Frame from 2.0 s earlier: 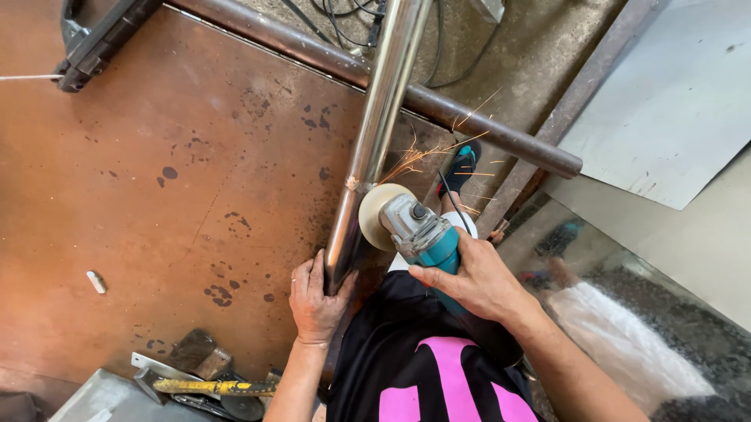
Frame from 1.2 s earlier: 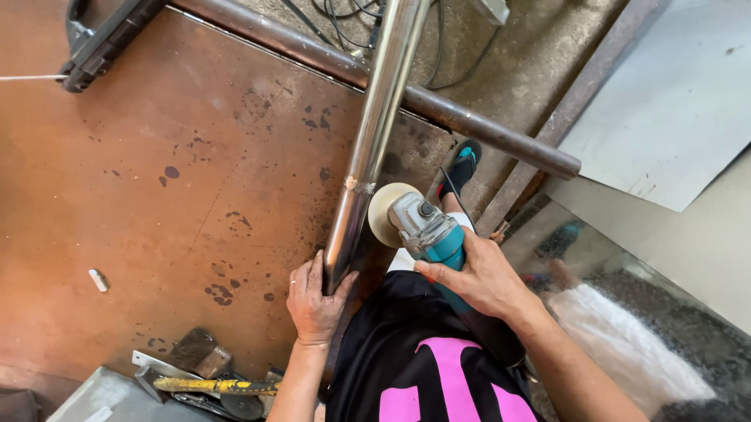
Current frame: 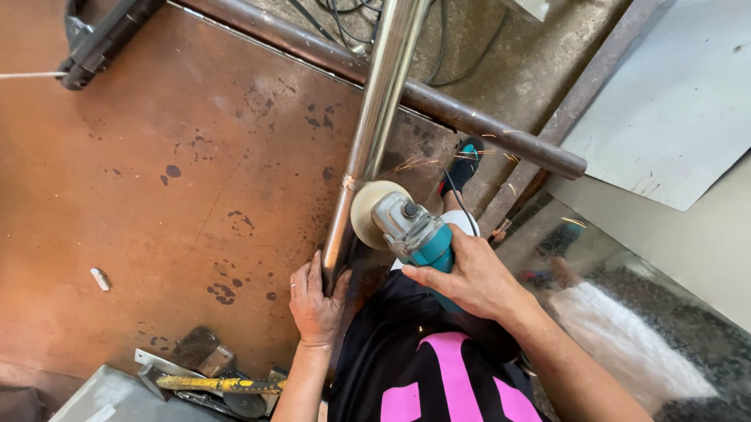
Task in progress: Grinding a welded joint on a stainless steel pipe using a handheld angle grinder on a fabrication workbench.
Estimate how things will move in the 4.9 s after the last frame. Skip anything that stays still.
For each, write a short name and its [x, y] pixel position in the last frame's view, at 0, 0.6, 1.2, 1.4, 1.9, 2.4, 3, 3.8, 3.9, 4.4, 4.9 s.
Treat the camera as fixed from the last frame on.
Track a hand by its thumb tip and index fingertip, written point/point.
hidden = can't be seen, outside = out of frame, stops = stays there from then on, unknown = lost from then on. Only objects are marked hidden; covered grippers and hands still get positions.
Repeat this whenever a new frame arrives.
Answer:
teal angle grinder: [414, 232] [415, 232] [408, 233] [409, 232] [426, 235] [406, 233] [438, 242] [594, 300] [607, 288] [614, 266] [550, 226]
stainless steel pipe stand with star base: [354, 178] [353, 176] [350, 177] [351, 177] [350, 178] [349, 176] [348, 181] [322, 204] [315, 202] [313, 199] [304, 193]
left hand: [349, 270]/[317, 251] [350, 263]/[312, 250] [349, 263]/[308, 254] [349, 264]/[309, 254] [348, 264]/[309, 248] [345, 265]/[308, 250] [342, 268]/[306, 254] [312, 288]/[273, 271] [307, 285]/[266, 269] [314, 278]/[277, 266] [311, 276]/[276, 280]
right hand: [411, 272]/[426, 238] [408, 273]/[427, 235] [402, 273]/[426, 227] [401, 273]/[421, 229] [418, 272]/[436, 232] [398, 274]/[415, 234] [438, 288]/[441, 248] [595, 309]/[569, 273] [607, 301]/[585, 271] [610, 281]/[591, 252] [550, 241]/[529, 218]

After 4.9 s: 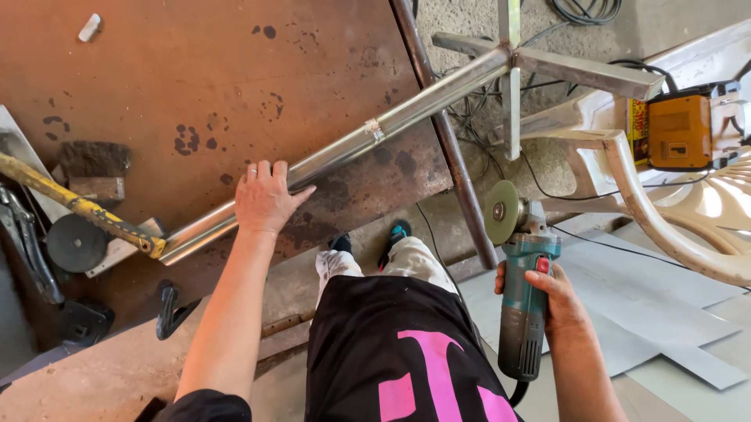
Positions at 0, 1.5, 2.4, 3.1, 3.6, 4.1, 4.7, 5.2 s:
teal angle grinder: [528, 272] [597, 289] [475, 198] [464, 192] stops
stainless steel pipe stand with star base: [374, 131] [414, 151] [416, 144] [414, 151] [413, 152] [414, 155] [411, 156] [408, 158]
left hand: [312, 191]/[280, 168] [351, 209]/[324, 191] [380, 211]/[349, 203] [382, 213]/[352, 201] [381, 214]/[353, 199] [380, 215]/[355, 196] [380, 217]/[353, 198] [377, 219]/[352, 202]
right hand: [531, 276]/[508, 264] [595, 292]/[582, 273] [455, 223]/[492, 217] [444, 214]/[480, 211] [448, 208]/[482, 189] [448, 216]/[480, 209] [443, 217]/[484, 200] [448, 215]/[481, 203]

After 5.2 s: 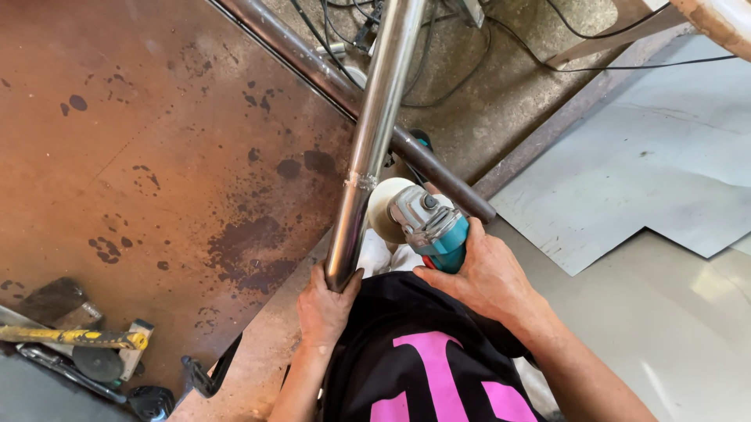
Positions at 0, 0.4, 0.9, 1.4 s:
right hand: [419, 273]/[458, 222] [416, 278]/[455, 232] [414, 279]/[457, 241] [414, 277]/[454, 232]

